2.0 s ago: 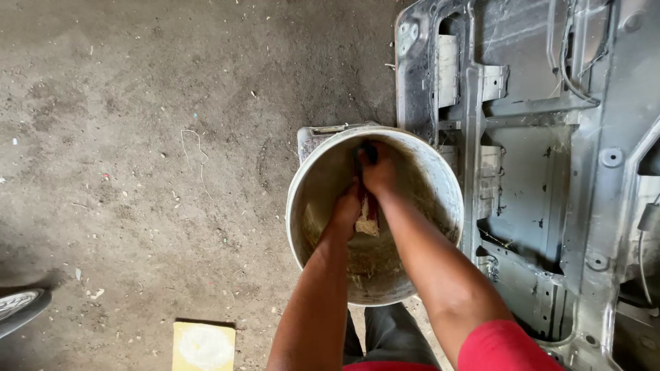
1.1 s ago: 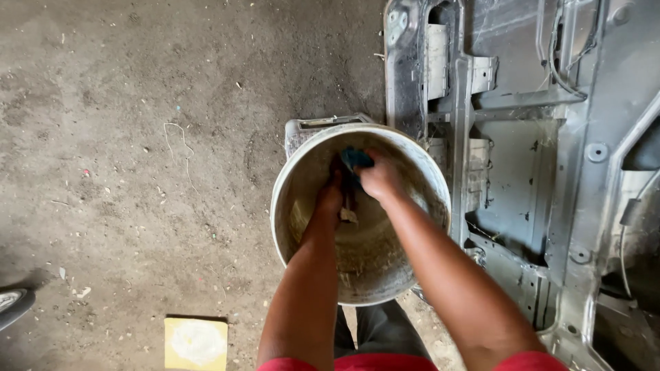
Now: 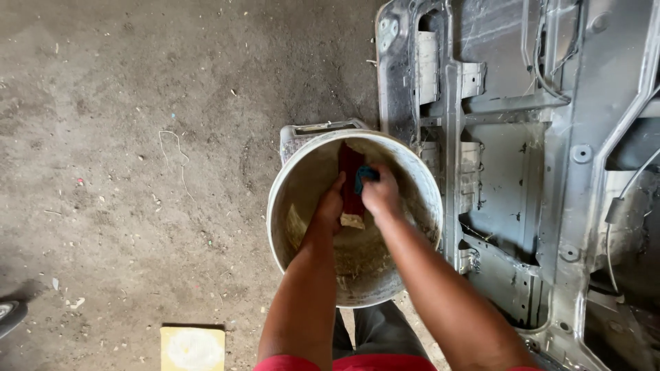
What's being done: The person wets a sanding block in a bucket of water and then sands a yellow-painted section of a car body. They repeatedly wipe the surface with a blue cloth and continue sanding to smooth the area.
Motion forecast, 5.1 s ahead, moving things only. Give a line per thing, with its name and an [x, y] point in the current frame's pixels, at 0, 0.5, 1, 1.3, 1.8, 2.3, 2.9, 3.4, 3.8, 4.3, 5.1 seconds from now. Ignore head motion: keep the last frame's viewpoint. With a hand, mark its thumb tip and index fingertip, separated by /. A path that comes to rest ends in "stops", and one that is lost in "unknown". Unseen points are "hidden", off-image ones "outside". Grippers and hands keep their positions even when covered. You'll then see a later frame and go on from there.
wooden sanding block: [351, 188] [350, 209] [346, 211] [346, 202] [343, 195] [348, 203] [346, 200] [329, 206] [337, 203] [340, 209] [349, 223]
red-brown sandpaper with tan backing: [352, 188] [351, 210] [347, 211] [347, 202] [344, 195] [349, 204] [347, 202] [331, 210] [339, 207] [342, 213] [351, 223]
blue cloth: [365, 177] [359, 170] [359, 171] [362, 164] [362, 171] [362, 172] [358, 163] [357, 168] [357, 172] [356, 175] [356, 182]
left hand: [344, 172]/[358, 181] [347, 185]/[359, 196] [347, 180]/[350, 187] [338, 181]/[356, 200] [336, 182]/[341, 190] [344, 188]/[339, 190] [354, 194]/[354, 207] [329, 176]/[327, 183] [337, 182]/[336, 174] [345, 184]/[341, 186] [352, 211]/[364, 206]
right hand: [369, 183]/[372, 167] [350, 166]/[357, 161] [346, 168]/[351, 162] [349, 162]/[354, 156] [345, 164]/[348, 166] [357, 166]/[366, 162] [354, 163]/[361, 159] [340, 197]/[346, 189] [358, 169]/[360, 156] [352, 183]/[358, 172] [356, 200]/[359, 183]

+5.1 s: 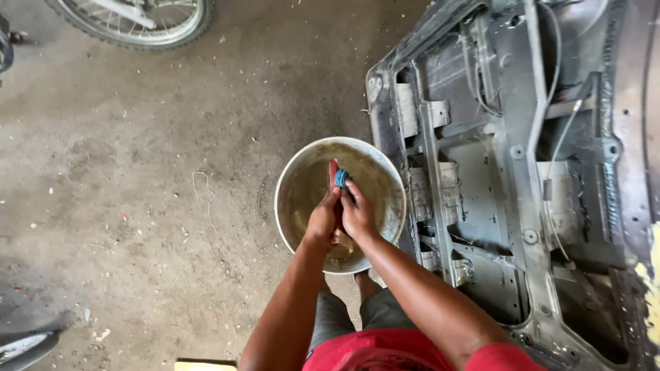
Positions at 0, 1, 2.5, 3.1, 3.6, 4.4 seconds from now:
wooden sanding block: [335, 201] [331, 225] outside outside outside outside
red-brown sandpaper with tan backing: [336, 201] [330, 230] outside outside outside outside
blue cloth: [341, 178] [346, 183] outside outside outside outside
left hand: [336, 190]/[346, 190] [335, 203]/[356, 200] outside outside outside outside
right hand: [342, 191]/[344, 180] [329, 184]/[357, 173] outside outside outside outside

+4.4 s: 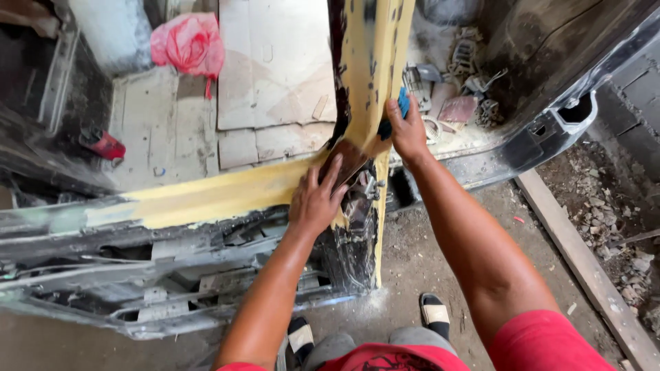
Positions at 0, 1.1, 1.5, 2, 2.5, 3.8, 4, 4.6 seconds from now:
wooden sanding block: [338, 171] [343, 159] [340, 159] [340, 162] [342, 168] [345, 166] [347, 166] [348, 157]
red-brown sandpaper with tan backing: [340, 168] [345, 156] [343, 154] [342, 158] [344, 165] [347, 163] [349, 162] [350, 154]
blue cloth: [397, 111] [371, 160] [370, 159] [378, 146] [400, 111] [401, 112] [403, 110] [400, 118]
left hand: [346, 189]/[339, 156] [358, 181]/[333, 142] [354, 184]/[330, 147] [345, 188]/[330, 155] [348, 191]/[337, 157] [348, 188]/[341, 153] [351, 187]/[344, 153] [352, 176]/[346, 141]
right hand: [392, 98]/[392, 95] [361, 148]/[357, 144] [365, 143]/[362, 143] [374, 139]/[373, 137] [382, 97]/[399, 80] [384, 97]/[398, 86] [385, 98]/[398, 89] [383, 104]/[395, 95]

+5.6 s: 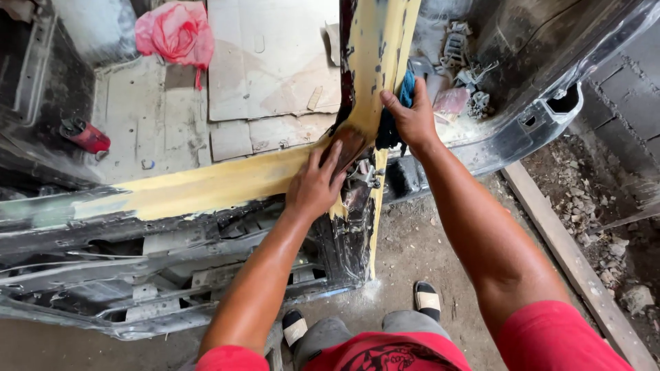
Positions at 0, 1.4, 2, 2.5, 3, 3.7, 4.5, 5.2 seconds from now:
wooden sanding block: [341, 155] [341, 160] [352, 140] [350, 140] [354, 137] [351, 142] [354, 129] [356, 121]
red-brown sandpaper with tan backing: [343, 151] [343, 156] [354, 137] [352, 137] [356, 134] [352, 139] [356, 125] [357, 117]
left hand: [343, 176]/[338, 140] [344, 178]/[336, 144] [354, 162]/[347, 126] [356, 162]/[347, 126] [360, 160]/[349, 124] [355, 167]/[347, 132] [359, 150]/[345, 115] [361, 147]/[347, 109]

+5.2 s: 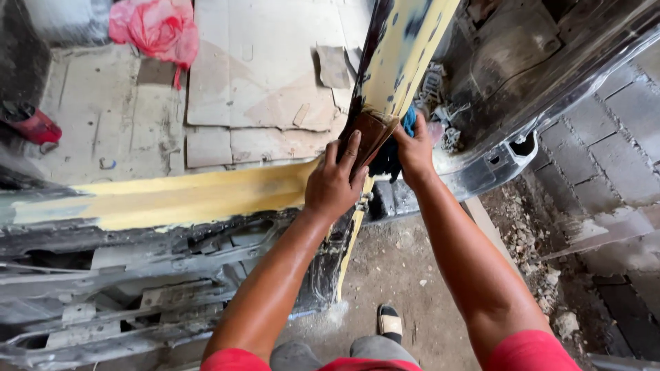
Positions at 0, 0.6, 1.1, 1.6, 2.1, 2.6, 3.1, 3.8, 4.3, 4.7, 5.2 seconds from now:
wooden sanding block: [362, 143] [351, 165] [358, 153] [340, 171] [328, 182] [351, 172] [341, 188] [334, 192] [334, 180] [332, 184] [284, 207]
red-brown sandpaper with tan backing: [364, 140] [353, 162] [360, 149] [342, 168] [331, 179] [353, 169] [342, 185] [335, 190] [335, 177] [333, 182] [284, 203]
blue cloth: [399, 138] [402, 135] [403, 135] [401, 133] [399, 135] [399, 135] [395, 140] [390, 139] [390, 140] [395, 116] [311, 168]
left hand: [364, 170]/[355, 131] [352, 188]/[347, 151] [361, 178]/[356, 138] [339, 192]/[339, 153] [328, 200]/[329, 163] [357, 193]/[345, 155] [349, 209]/[328, 172] [353, 198]/[318, 171] [355, 195]/[325, 163] [347, 196]/[322, 164] [305, 222]/[277, 184]
right hand: [397, 116]/[398, 110] [397, 117]/[399, 111] [399, 115]/[402, 109] [398, 113]/[401, 107] [395, 118]/[399, 110] [395, 117]/[398, 112] [388, 122]/[394, 114] [380, 129]/[389, 116] [380, 132]/[390, 115] [380, 137]/[402, 104] [327, 189]/[311, 177]

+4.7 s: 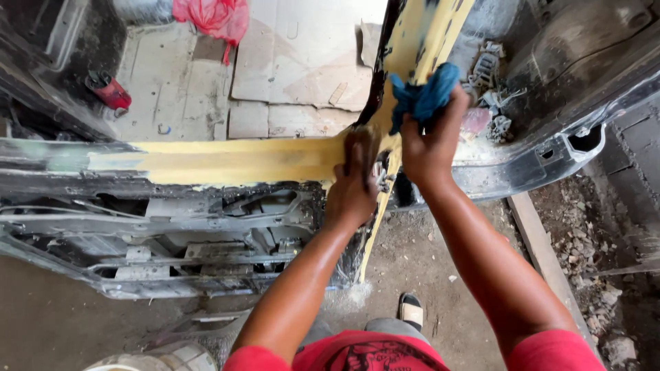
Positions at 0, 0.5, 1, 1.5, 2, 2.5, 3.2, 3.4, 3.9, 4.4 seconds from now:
wooden sanding block: [361, 163] [313, 181] [356, 167] [368, 164] [363, 168] [348, 166] [325, 179] [334, 164] [299, 148] [284, 149]
red-brown sandpaper with tan backing: [362, 161] [313, 178] [358, 166] [368, 162] [365, 169] [363, 156] [337, 164] [349, 154] [363, 116] [341, 142]
blue cloth: [425, 95] [341, 146] [419, 134] [412, 131] [416, 144] [379, 177] [371, 143] [368, 134] [325, 143] [305, 144]
left hand: [374, 176]/[352, 143] [332, 198]/[309, 159] [377, 176]/[347, 144] [383, 177]/[350, 145] [380, 178]/[346, 143] [357, 173]/[344, 142] [335, 171]/[340, 157] [344, 156]/[333, 144] [314, 144]/[293, 132] [298, 147]/[276, 136]
right hand: [409, 117]/[433, 83] [355, 168]/[341, 155] [423, 141]/[429, 124] [403, 147]/[411, 113] [413, 152]/[415, 130] [362, 149]/[358, 150] [341, 156]/[353, 136] [343, 153]/[349, 142] [374, 152]/[363, 126] [359, 164]/[348, 147]

